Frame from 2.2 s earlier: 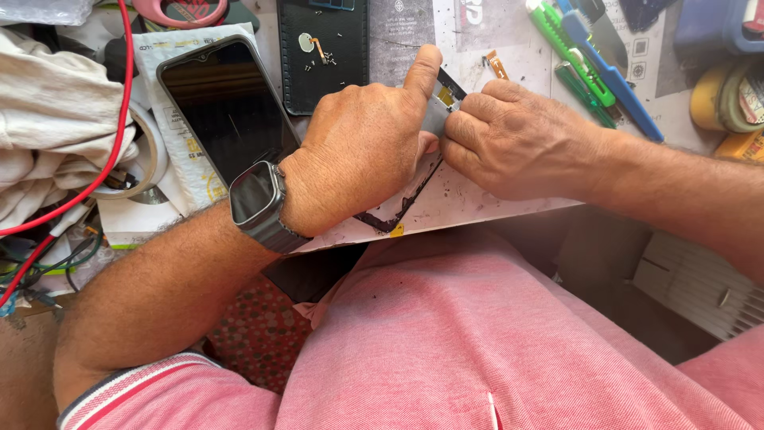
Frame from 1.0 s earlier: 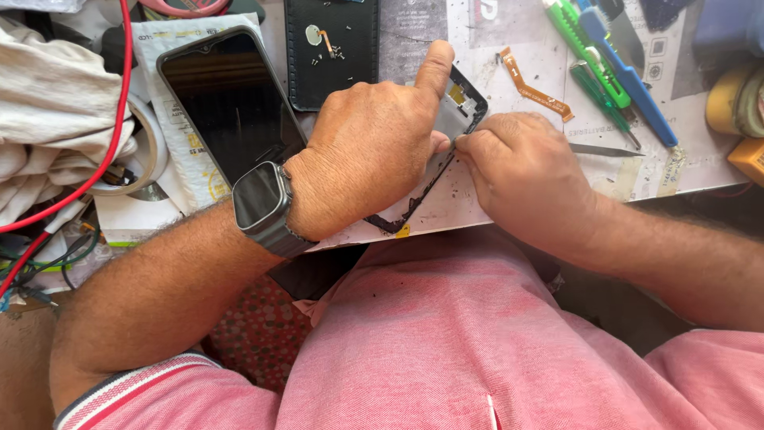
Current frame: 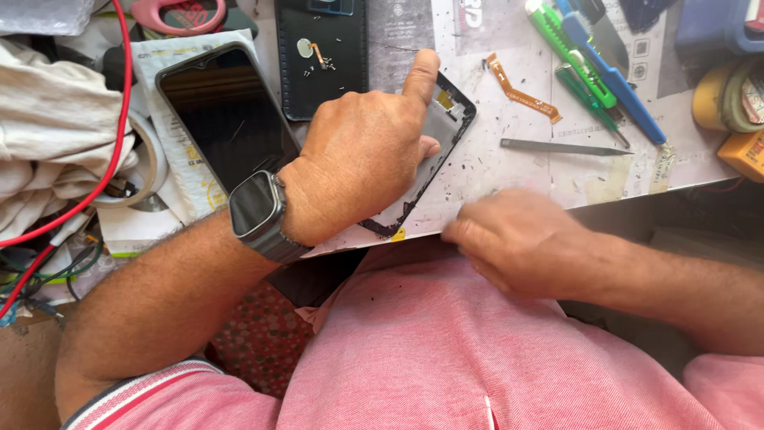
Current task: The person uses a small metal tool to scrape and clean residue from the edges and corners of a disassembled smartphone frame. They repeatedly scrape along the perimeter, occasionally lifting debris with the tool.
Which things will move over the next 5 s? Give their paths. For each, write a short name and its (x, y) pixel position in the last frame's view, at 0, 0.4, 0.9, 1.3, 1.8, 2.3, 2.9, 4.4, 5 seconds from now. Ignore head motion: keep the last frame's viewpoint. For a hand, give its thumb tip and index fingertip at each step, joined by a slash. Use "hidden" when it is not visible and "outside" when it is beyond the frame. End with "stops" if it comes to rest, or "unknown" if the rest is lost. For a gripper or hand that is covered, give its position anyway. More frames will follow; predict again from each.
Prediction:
metal tweezers: (563, 147) (563, 147) (563, 147) (563, 147) (563, 147) (563, 147) hidden (586, 142) (570, 131)
right hand: (464, 250)/(474, 242) (459, 148)/(463, 137) (472, 148)/(461, 138) (467, 150)/(479, 139) (479, 236)/(500, 234) (480, 160)/(465, 136) (493, 127)/(504, 104) (498, 151)/(523, 134) (497, 137)/(525, 130)

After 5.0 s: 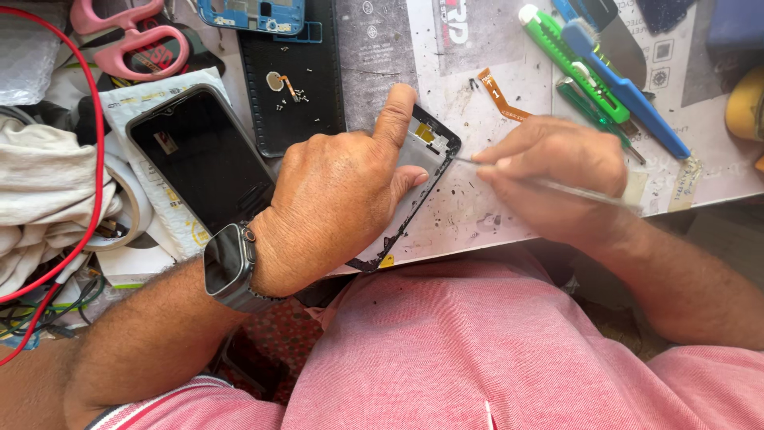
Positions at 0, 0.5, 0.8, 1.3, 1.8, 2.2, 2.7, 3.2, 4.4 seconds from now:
metal tweezers: (549, 184) (557, 187) (559, 176) (548, 178) (554, 179) (554, 178) (548, 196) (547, 215) (561, 171)
right hand: (482, 169)/(510, 166) (486, 163)/(513, 163) (482, 165)/(506, 166) (479, 165)/(511, 165) (480, 165)/(508, 165) (479, 175)/(500, 175) (473, 178)/(495, 181) (474, 173)/(494, 179) (488, 165)/(518, 160)

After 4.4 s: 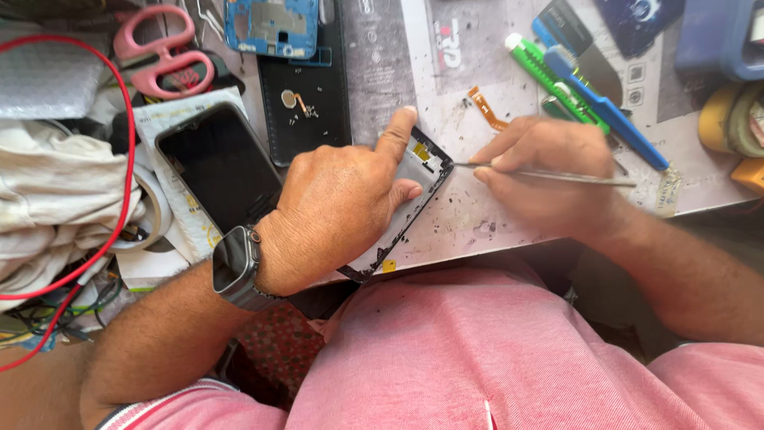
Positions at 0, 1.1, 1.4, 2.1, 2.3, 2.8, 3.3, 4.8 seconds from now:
metal tweezers: (546, 174) (546, 178) (550, 173) (542, 179) (537, 183) (539, 171) (540, 178) (517, 213)
right hand: (479, 171)/(506, 166) (480, 171)/(508, 168) (480, 175)/(503, 175) (477, 170)/(506, 170) (472, 179)/(499, 177) (473, 166)/(503, 164) (475, 173)/(500, 174) (457, 190)/(482, 189)

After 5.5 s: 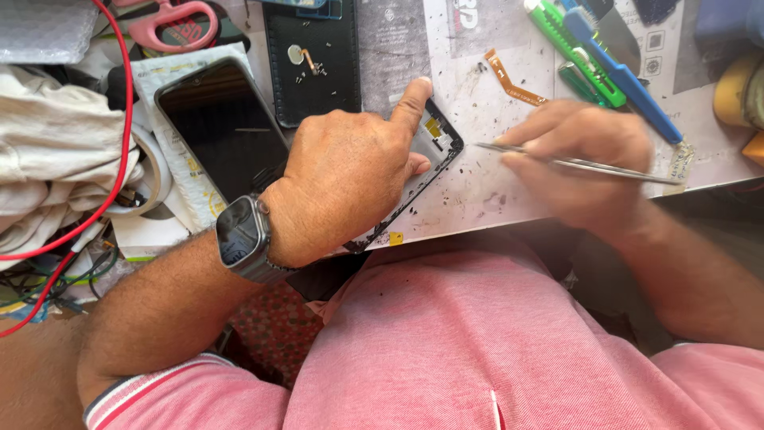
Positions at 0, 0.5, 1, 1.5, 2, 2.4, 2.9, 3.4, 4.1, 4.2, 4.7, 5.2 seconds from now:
metal tweezers: (578, 164) (553, 153) (498, 95) stops
orange flex cable: (513, 92) (517, 88) (521, 71) stops
right hand: (499, 168)/(522, 156) (549, 141)/(541, 134) (446, 165)/(451, 154) (464, 166)/(456, 161) (466, 163)/(474, 156) (481, 201)/(504, 203) (445, 164)/(454, 159) (442, 161)/(455, 162) (486, 172)/(503, 169) (495, 188)/(515, 184) (463, 159)/(469, 133) (485, 146)/(475, 143)

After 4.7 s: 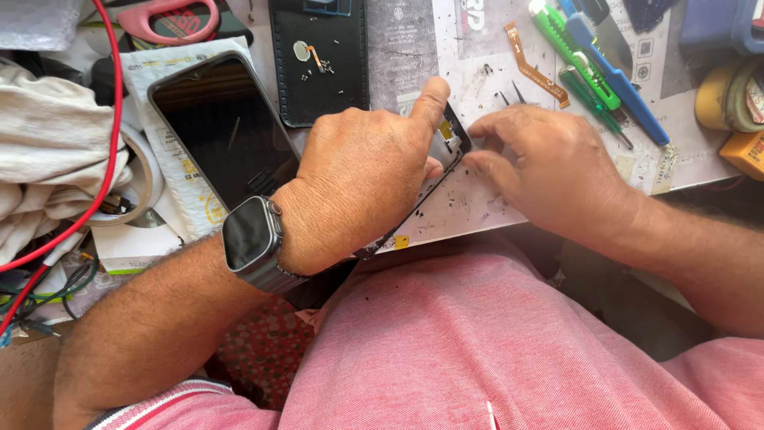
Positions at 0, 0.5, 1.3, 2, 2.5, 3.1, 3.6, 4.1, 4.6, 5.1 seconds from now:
metal tweezers: (516, 99) (516, 99) (541, 170) (604, 121) (558, 164) (565, 165) (588, 136) (564, 170) (582, 148) (582, 158)
right hand: (473, 161)/(479, 136) (494, 148)/(483, 146) (545, 196)/(541, 163) (562, 143)/(577, 116) (496, 167)/(512, 148) (494, 161)/(511, 147) (509, 152)/(523, 137) (493, 162)/(513, 154) (500, 158)/(515, 151) (510, 152)/(525, 153)

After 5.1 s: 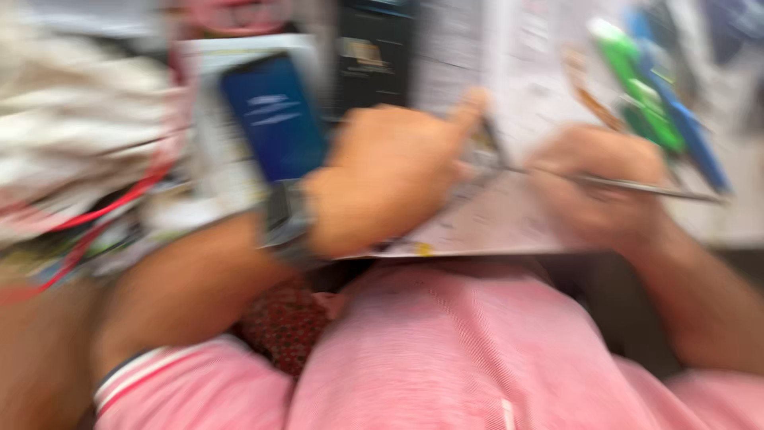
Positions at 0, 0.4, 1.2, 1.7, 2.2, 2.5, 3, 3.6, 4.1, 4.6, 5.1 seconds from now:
black and silver phone frame: (436, 182) (456, 202) (462, 127) (467, 63) (465, 75) (443, 98) (439, 172) stops
metal tweezers: (615, 184) (628, 167) (392, 247) (393, 252) (394, 256) (479, 235) (694, 179) (612, 191) (616, 179) (695, 162) (680, 167)
left hand: (465, 174)/(476, 95) (474, 180)/(494, 116) unknown
right hand: (540, 169)/(555, 172) (597, 181)/(601, 158) (397, 226)/(347, 200) (419, 207)/(386, 181) (399, 241)/(333, 207) (412, 283)/(368, 256) (614, 216)/(620, 191) (551, 185)/(571, 168) (552, 167)/(573, 161) (629, 163)/(622, 156) (689, 156)/(614, 171)

